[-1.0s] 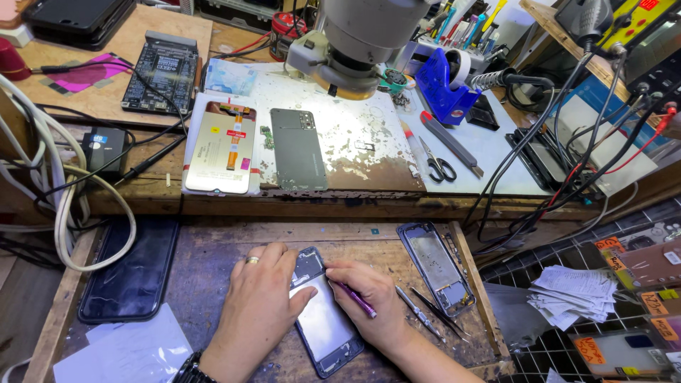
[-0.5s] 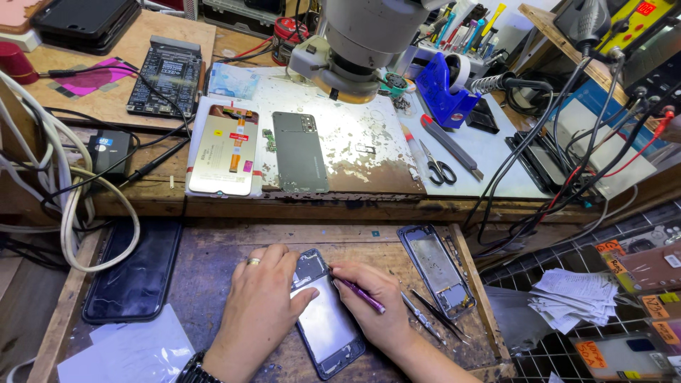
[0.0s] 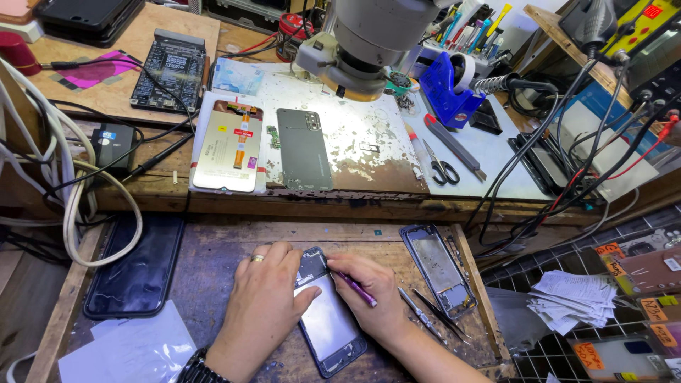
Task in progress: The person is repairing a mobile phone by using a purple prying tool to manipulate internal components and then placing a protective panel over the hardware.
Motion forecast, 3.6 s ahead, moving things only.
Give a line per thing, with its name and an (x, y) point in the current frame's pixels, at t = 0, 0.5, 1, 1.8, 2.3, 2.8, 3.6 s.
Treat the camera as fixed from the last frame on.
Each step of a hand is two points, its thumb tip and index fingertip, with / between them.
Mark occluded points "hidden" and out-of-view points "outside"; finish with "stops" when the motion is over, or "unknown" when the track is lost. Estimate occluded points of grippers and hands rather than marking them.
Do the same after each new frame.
purple prying tool: (358, 288) (360, 293) (359, 294) (379, 271) (386, 300) (383, 275) (363, 294)
left hand: (318, 294)/(304, 258) (318, 295)/(304, 260) (318, 293)/(303, 260) (320, 296)/(305, 255) (353, 308)/(345, 300) (278, 260)/(274, 238) (322, 297)/(307, 257)
right hand: (336, 279)/(332, 264) (339, 283)/(334, 270) (336, 280)/(332, 266) (354, 261)/(349, 245) (356, 300)/(348, 294) (355, 270)/(351, 257) (339, 284)/(342, 272)

